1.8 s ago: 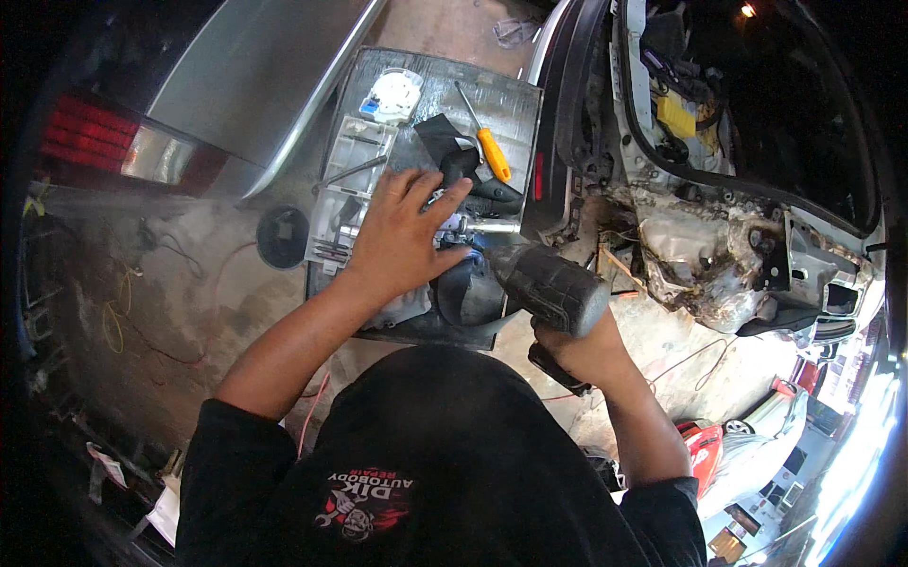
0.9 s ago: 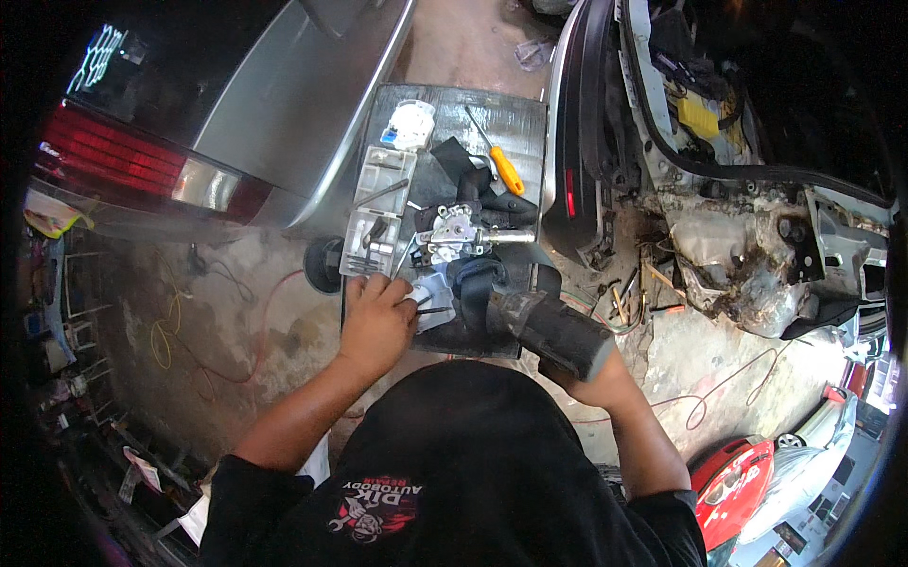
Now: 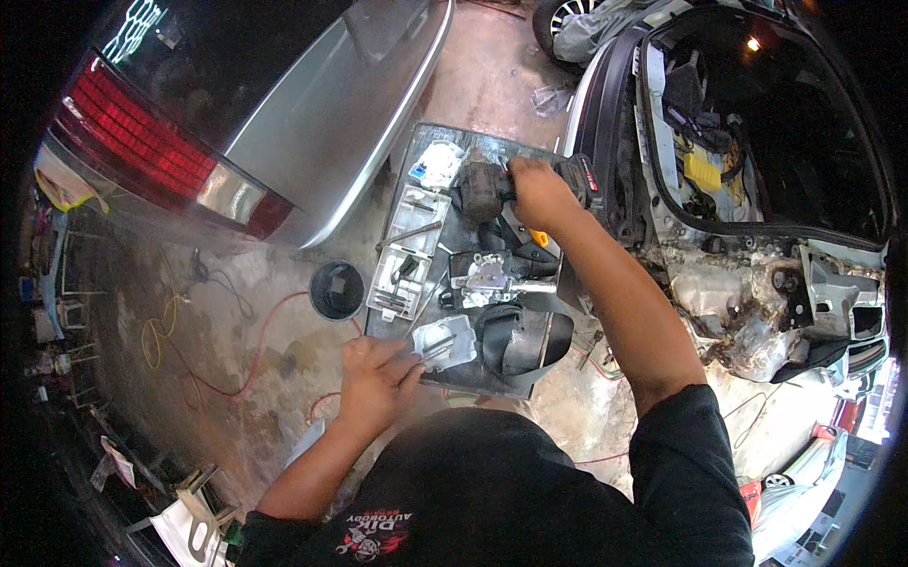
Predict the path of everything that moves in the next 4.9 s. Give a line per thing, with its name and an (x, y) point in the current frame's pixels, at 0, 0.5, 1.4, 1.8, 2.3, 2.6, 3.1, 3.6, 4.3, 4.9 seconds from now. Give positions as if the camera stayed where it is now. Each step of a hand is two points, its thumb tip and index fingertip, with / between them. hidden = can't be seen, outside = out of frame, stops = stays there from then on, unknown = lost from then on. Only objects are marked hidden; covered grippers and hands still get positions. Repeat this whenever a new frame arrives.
black cordless impact driver: (504, 186) (513, 197) stops
yellow-handled screwdriver: (538, 235) (538, 235) (538, 235) (538, 235) (538, 235) (538, 235) (535, 222) (563, 251) (529, 355) (515, 346)
seat belt retractor with black webbing: (480, 281) (480, 281) (474, 277) (475, 274) (472, 272) (472, 273) (470, 274) (468, 273) stops
left hand: (416, 372)/(412, 359) (389, 326)/(383, 318) (452, 324)/(446, 241) (470, 304)/(477, 241) (467, 301)/(471, 240) (468, 303)/(469, 240) (467, 302)/(462, 242) (451, 287)/(459, 258) (468, 299)/(490, 243) (471, 292)/(485, 238)
right hand: (520, 200)/(513, 171) (539, 233)/(544, 196) (509, 300)/(513, 269) (509, 293)/(510, 269) (506, 291)/(509, 269) (508, 291)/(511, 271) (520, 237)/(538, 235) (580, 267)/(582, 253) (507, 376)/(517, 357) (490, 365)/(504, 344)

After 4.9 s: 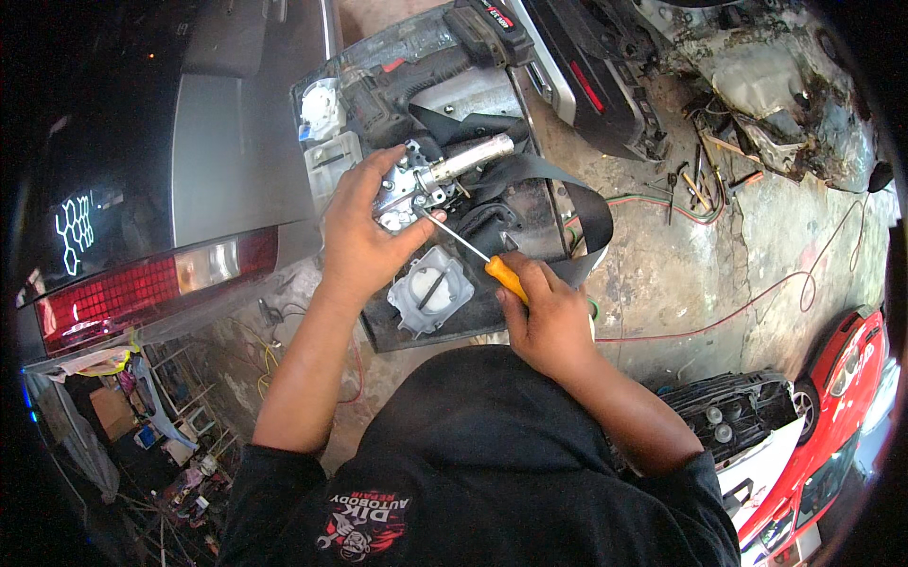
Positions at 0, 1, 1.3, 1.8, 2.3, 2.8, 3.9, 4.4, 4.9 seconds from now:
yellow-handled screwdriver: (495, 266) (508, 256) (536, 255) (547, 247) (565, 254) (575, 260) (583, 259) (578, 212) (540, 192)
seat belt retractor with black webbing: (406, 191) (401, 189) (404, 191) (407, 185) (408, 202) (408, 202) (408, 202) (427, 201) (404, 195)
left hand: (432, 216)/(401, 149) (425, 217)/(390, 151) (418, 211)/(388, 153) (417, 220)/(398, 210) (390, 320)/(373, 306) (380, 247)/(367, 227) (414, 318)/(407, 310) (448, 232)/(429, 148) (429, 222)/(417, 157)
right hand: (504, 292)/(509, 258) (523, 279)/(518, 245) (546, 280)/(544, 244) (554, 273)/(554, 239) (573, 277)/(572, 246) (590, 282)/(585, 248) (595, 281)/(589, 246) (594, 237)/(584, 197) (562, 213)/(549, 183)

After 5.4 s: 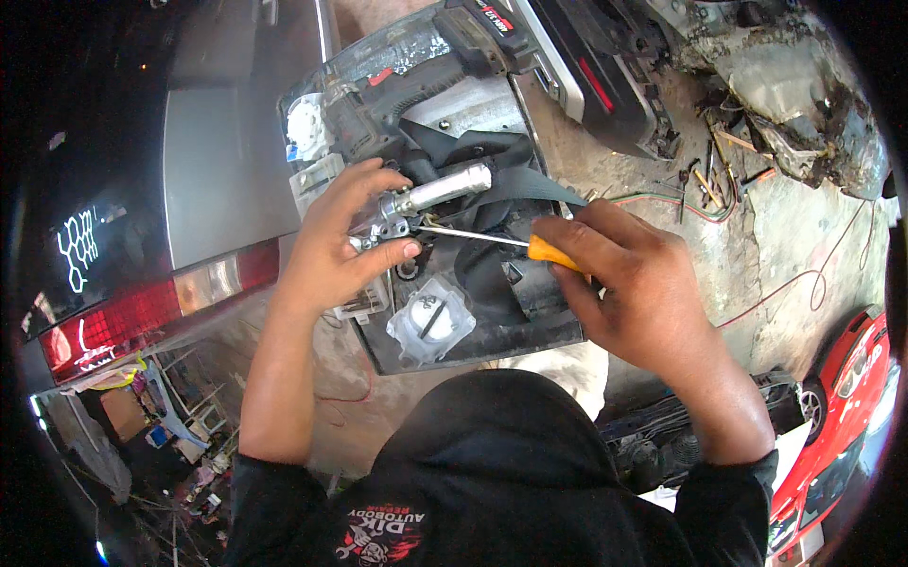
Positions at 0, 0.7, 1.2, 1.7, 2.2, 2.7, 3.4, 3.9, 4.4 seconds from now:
yellow-handled screwdriver: (538, 248) (518, 272) (508, 283) (523, 252) (564, 276) (570, 308) (564, 291) (530, 276) (535, 355)
seat belt retractor with black webbing: (380, 221) (379, 220) (378, 213) (386, 216) (410, 245) (416, 250) (403, 257) (381, 262) (397, 303)
silver pretensioner tube with metal plate: (404, 204) (409, 205) (410, 187) (417, 197) (448, 260) (458, 278) (448, 275) (431, 274) (455, 340)
left hand: (416, 254)/(399, 184) (406, 224)/(391, 192) (405, 208)/(385, 181) (407, 224)/(385, 196) (448, 284)/(410, 238) (457, 293)/(442, 230) (446, 296)/(426, 247) (432, 297)/(408, 248) (436, 348)/(404, 317)
right hand: (572, 271)/(547, 227) (548, 323)/(514, 260) (519, 323)/(491, 263) (549, 280)/(513, 230) (596, 295)/(539, 256) (573, 324)/(542, 294) (578, 313)/(531, 277) (560, 296)/(530, 262) (594, 384)/(549, 342)

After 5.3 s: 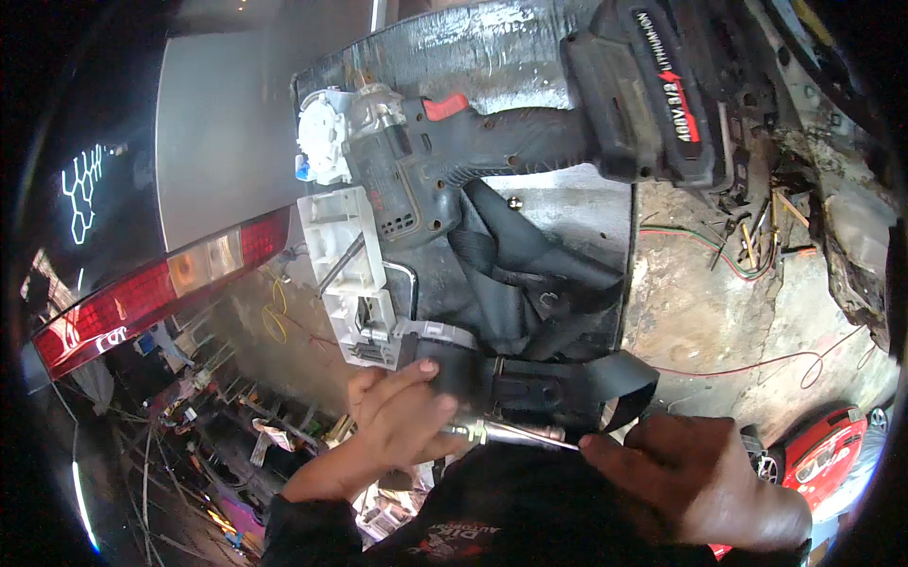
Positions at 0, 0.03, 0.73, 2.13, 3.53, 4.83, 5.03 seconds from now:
yellow-handled screwdriver: (572, 447) (575, 448) (569, 443) (637, 455) (598, 445) (621, 460) (616, 466)
seat belt retractor with black webbing: (447, 369) (448, 368) (441, 356) (449, 344) (459, 316) (456, 347) (458, 348)
silver pretensioner tube with metal plate: (485, 431) (487, 430) (485, 400) (503, 381) (494, 319) (495, 393) (495, 393)
left hand: (469, 429)/(450, 401) (471, 426)/(452, 397) (489, 400)/(472, 330) (485, 391)/(471, 369) (466, 337)/(470, 300) (489, 390)/(470, 357) (489, 391)/(471, 357)
right hand: (623, 482)/(594, 448) (627, 483)/(597, 448) (640, 473)/(598, 450) (650, 480)/(612, 435) (595, 477)/(582, 440) (635, 482)/(609, 454) (623, 487)/(601, 456)

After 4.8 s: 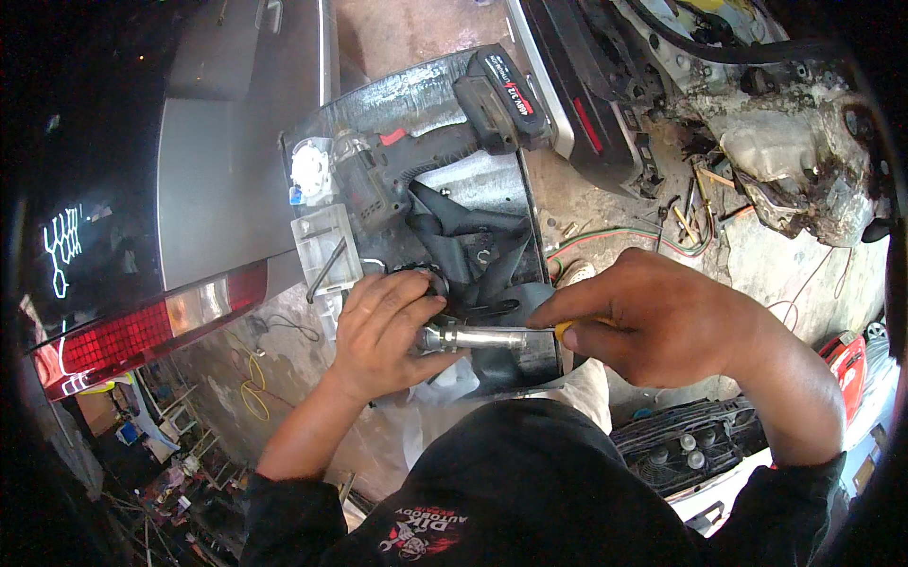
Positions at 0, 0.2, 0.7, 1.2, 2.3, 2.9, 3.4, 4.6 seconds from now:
yellow-handled screwdriver: (562, 330) (563, 341) (562, 373) (548, 361) (538, 268) (545, 266) (548, 257) (584, 209)
seat belt retractor with black webbing: (423, 305) (424, 304) (427, 303) (426, 302) (419, 281) (410, 273) (412, 274) (423, 278)
silver pretensioner tube with metal plate: (460, 337) (460, 336) (462, 337) (457, 323) (446, 282) (445, 271) (446, 267) (437, 211)
left hand: (456, 344)/(433, 303) (456, 343)/(434, 301) (460, 349)/(438, 298) (456, 338)/(447, 280) (443, 319)/(439, 228) (423, 324)/(401, 233) (426, 323)/(406, 239) (433, 321)/(399, 245)
right hand: (580, 343)/(553, 333) (574, 353)/(550, 341) (572, 378)/(547, 359) (552, 377)/(520, 349) (508, 290)/(503, 260) (506, 270)/(502, 251) (507, 262)/(505, 243) (532, 207)/(531, 184)

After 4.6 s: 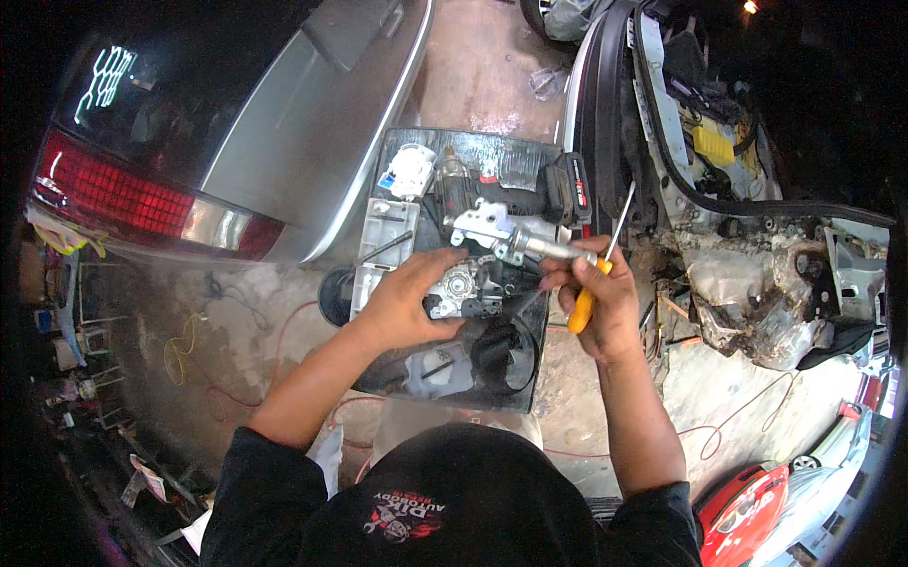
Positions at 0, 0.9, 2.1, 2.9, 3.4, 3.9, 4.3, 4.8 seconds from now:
yellow-handled screwdriver: (603, 268) (546, 159) (566, 337) (568, 341) (541, 327) (538, 325) (571, 295) (530, 286)
seat belt retractor with black webbing: (461, 286) (461, 296) (413, 349) (393, 357) (389, 349) (380, 347) (328, 322) (355, 319)
silver pretensioner tube with metal plate: (514, 238) (497, 157) stops
left hand: (452, 324)/(456, 254) (453, 335)/(464, 259) (417, 386)/(399, 299) (407, 403)/(371, 301) (407, 396)/(368, 294) (399, 386)/(353, 290) (349, 367)/(287, 273) (382, 357)/(330, 271)
right hand: (576, 257)/(575, 245) (531, 171)/(534, 162) (528, 344)/(520, 287) (526, 364)/(517, 311) (506, 352)/(499, 297) (498, 351)/(488, 302) (530, 327)/(509, 280) (489, 310)/(480, 276)

